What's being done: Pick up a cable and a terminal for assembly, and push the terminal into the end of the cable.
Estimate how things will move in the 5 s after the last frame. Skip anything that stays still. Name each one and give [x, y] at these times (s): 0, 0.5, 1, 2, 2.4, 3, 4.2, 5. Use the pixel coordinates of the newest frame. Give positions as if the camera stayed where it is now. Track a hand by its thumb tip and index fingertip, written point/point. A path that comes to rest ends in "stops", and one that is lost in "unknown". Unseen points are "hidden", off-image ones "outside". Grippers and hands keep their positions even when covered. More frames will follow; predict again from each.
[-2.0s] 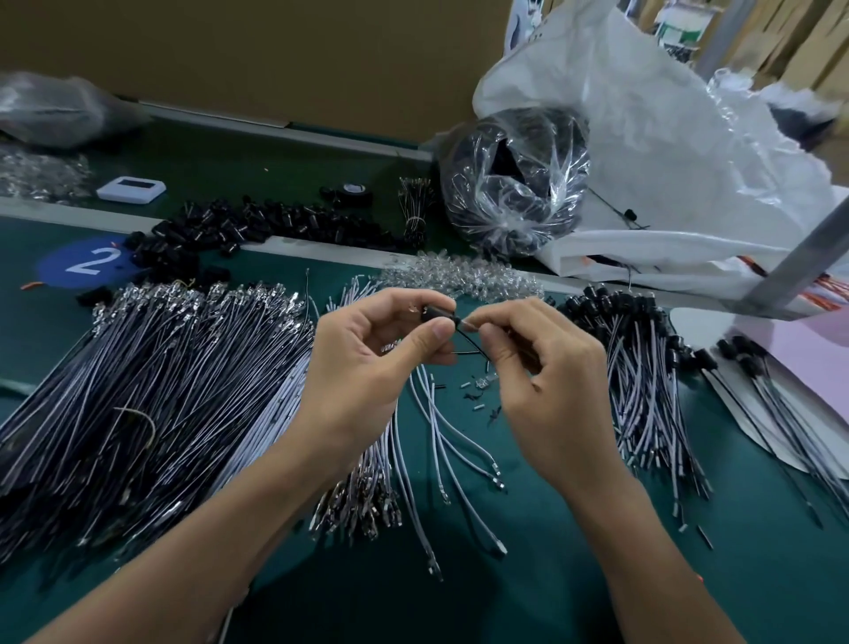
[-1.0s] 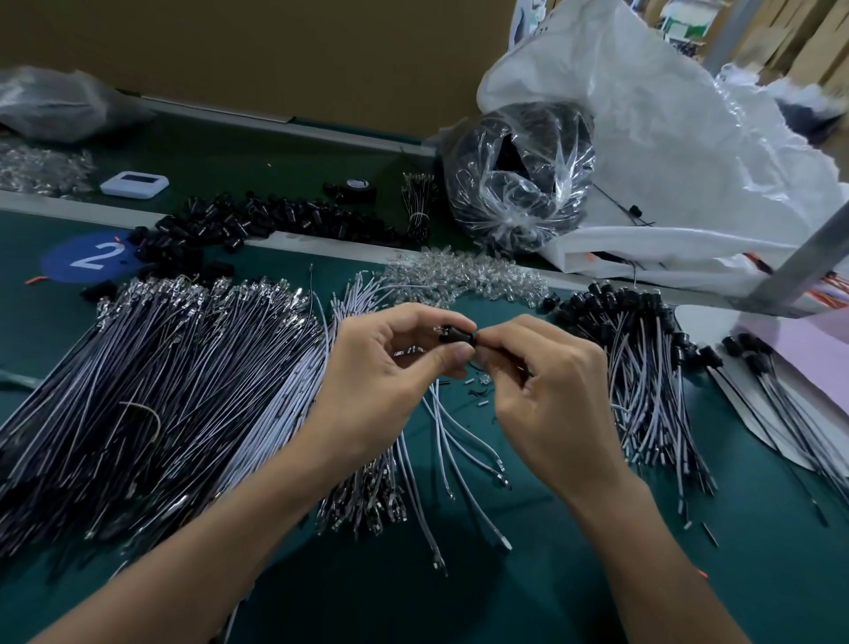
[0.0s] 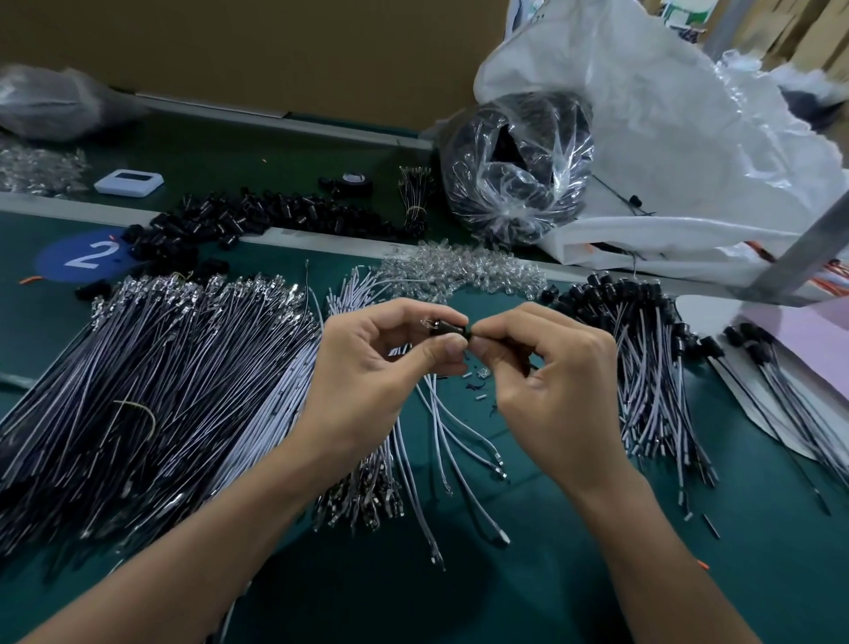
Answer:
black socket with two wire leads: [448, 328] [451, 326] [454, 315] [460, 298] [465, 303] [472, 313] stops
left hand: [465, 343]/[467, 322] [469, 342]/[467, 320] [469, 348]/[473, 307] [454, 314]/[476, 275] [457, 317]/[481, 277] [471, 318]/[489, 285] [473, 324]/[494, 295] [467, 314]/[498, 293]
right hand: [474, 339]/[468, 342] [476, 336]/[469, 335] [459, 329]/[457, 331] [449, 330]/[450, 320] [445, 330]/[444, 317] [447, 337]/[467, 338] [448, 340]/[456, 333] [456, 344]/[441, 323]

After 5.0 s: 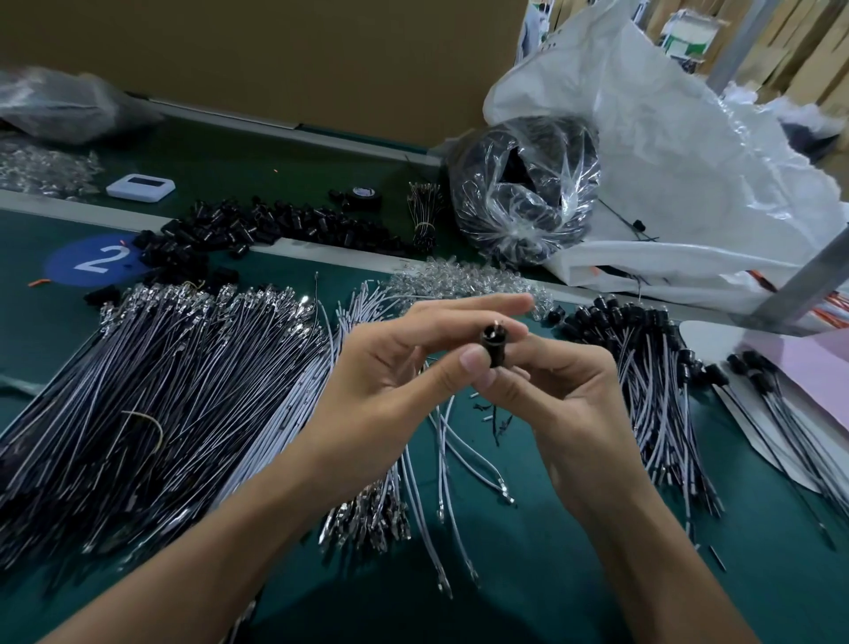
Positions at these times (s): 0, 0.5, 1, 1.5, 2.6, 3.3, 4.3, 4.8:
black socket with two wire leads: [494, 344] [501, 352] [461, 324] [452, 322] [458, 324] [450, 320] [472, 359] [477, 375]
left hand: [490, 340]/[519, 319] [498, 358]/[519, 326] [466, 336]/[480, 315] [454, 328]/[461, 315] [469, 333]/[476, 303] [467, 340]/[459, 307] [467, 370]/[483, 343] [475, 383]/[487, 364]
right hand: [474, 368]/[458, 345] [468, 376]/[482, 384] [460, 361]/[446, 351] [458, 359]/[447, 369] [460, 367]/[455, 357] [481, 344]/[481, 342] [485, 361]/[475, 352] [487, 375]/[486, 378]

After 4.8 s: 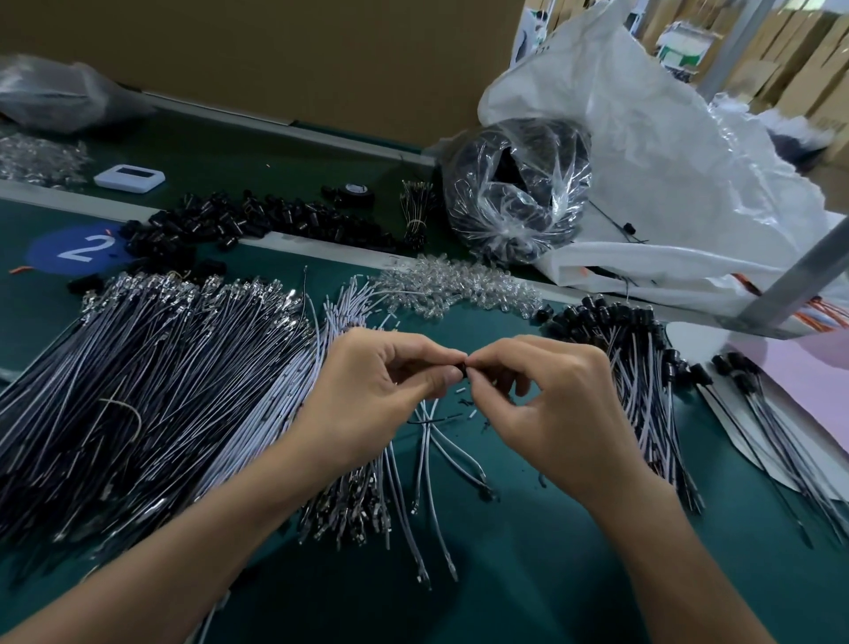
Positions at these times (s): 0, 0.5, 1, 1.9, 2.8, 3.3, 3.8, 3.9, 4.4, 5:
black socket with two wire leads: [462, 368] [463, 377] [462, 381] [462, 380] [465, 385] [464, 388] [465, 385] [463, 380] [458, 363] [461, 368]
left hand: [459, 376]/[472, 357] [457, 384]/[474, 366] [455, 386]/[473, 373] [458, 390]/[472, 369] [458, 398]/[469, 376] [458, 396]/[467, 378] [460, 388]/[463, 365] [458, 382]/[461, 361] [451, 366]/[469, 349] [454, 371]/[479, 358]
right hand: [471, 368]/[470, 371] [470, 376]/[473, 379] [468, 381]/[477, 388] [473, 381]/[468, 378] [470, 383]/[462, 379] [471, 387]/[470, 394] [472, 380]/[474, 390] [482, 375]/[483, 385] [494, 353]/[497, 336] [469, 359]/[464, 347]

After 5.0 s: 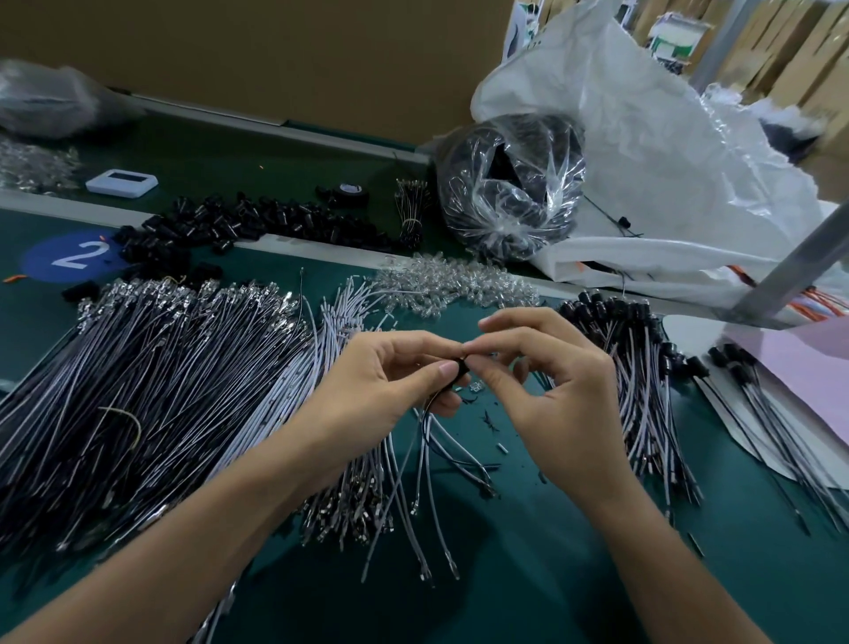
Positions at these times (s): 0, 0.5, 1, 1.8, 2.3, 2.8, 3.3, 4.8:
black socket with two wire leads: [459, 367] [433, 348] [414, 337] [435, 328] [456, 317] [421, 308] [428, 308] [460, 321]
left hand: [452, 370]/[477, 357] [425, 345]/[448, 326] [410, 322]/[415, 315] [430, 312]/[438, 302] [457, 338]/[460, 311] [424, 325]/[440, 317] [439, 323]/[456, 309] [467, 337]/[483, 303]
right hand: [467, 358]/[462, 346] [505, 350]/[493, 339] [407, 404]/[435, 403] [442, 394]/[461, 414] [436, 389]/[434, 412] [437, 402]/[441, 423] [432, 388]/[437, 404] [471, 362]/[452, 355]

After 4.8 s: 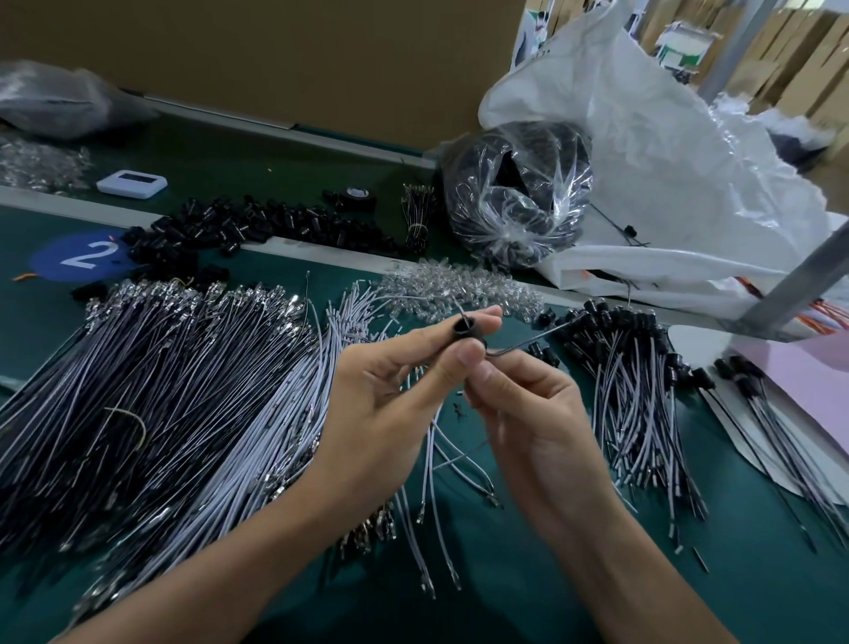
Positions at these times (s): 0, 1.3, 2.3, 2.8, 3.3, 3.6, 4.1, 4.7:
black socket with two wire leads: [467, 331] [455, 353] [455, 345] [444, 335] [443, 346] [441, 347] [436, 346] [455, 347]
left hand: [473, 346]/[490, 313] [471, 381]/[475, 339] [468, 360]/[481, 336] [428, 320]/[449, 296] [434, 320]/[457, 306] [430, 313]/[454, 301] [431, 312]/[445, 302] [437, 321]/[453, 302]
right hand: [477, 372]/[458, 364] [475, 373]/[463, 377] [471, 373]/[445, 378] [489, 347]/[510, 383] [450, 385]/[457, 382] [447, 381]/[451, 384] [441, 379]/[443, 386] [453, 374]/[448, 372]

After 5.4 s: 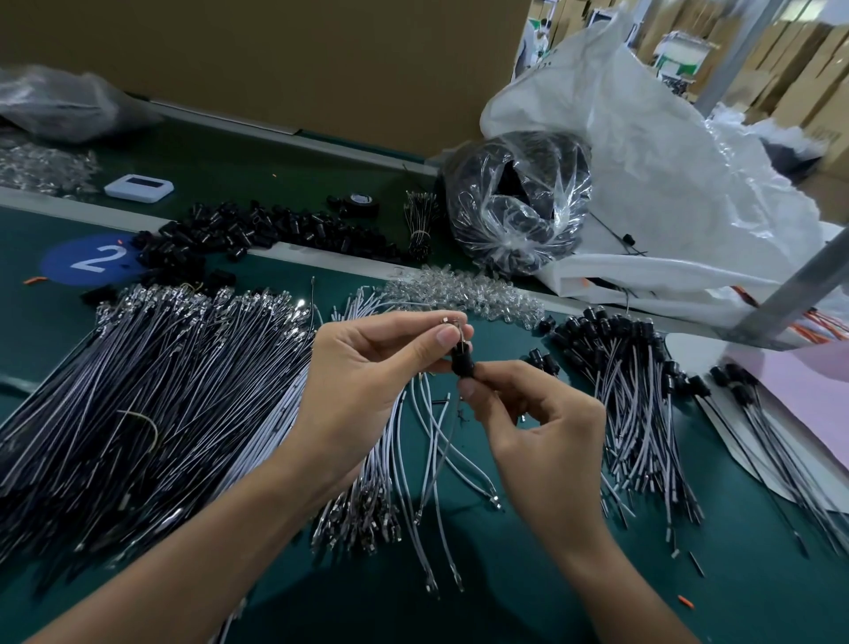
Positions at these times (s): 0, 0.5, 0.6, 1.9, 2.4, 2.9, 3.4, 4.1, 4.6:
black socket with two wire leads: [462, 359] [460, 358] [459, 358] [464, 366] [472, 353] [473, 357] [479, 360] [428, 310] [393, 356]
left hand: [451, 337]/[461, 318] [449, 337]/[460, 324] [449, 334]/[459, 321] [464, 348]/[480, 333] [487, 387]/[500, 349] [488, 381]/[502, 348] [493, 384]/[507, 350] [443, 327]/[453, 311] [412, 322]/[422, 326]
right hand: [462, 381]/[459, 377] [461, 381]/[455, 372] [458, 382]/[450, 369] [459, 380]/[440, 395] [463, 376]/[450, 365] [473, 375]/[450, 391] [471, 380]/[443, 387] [430, 394]/[439, 431] [444, 324]/[426, 312]

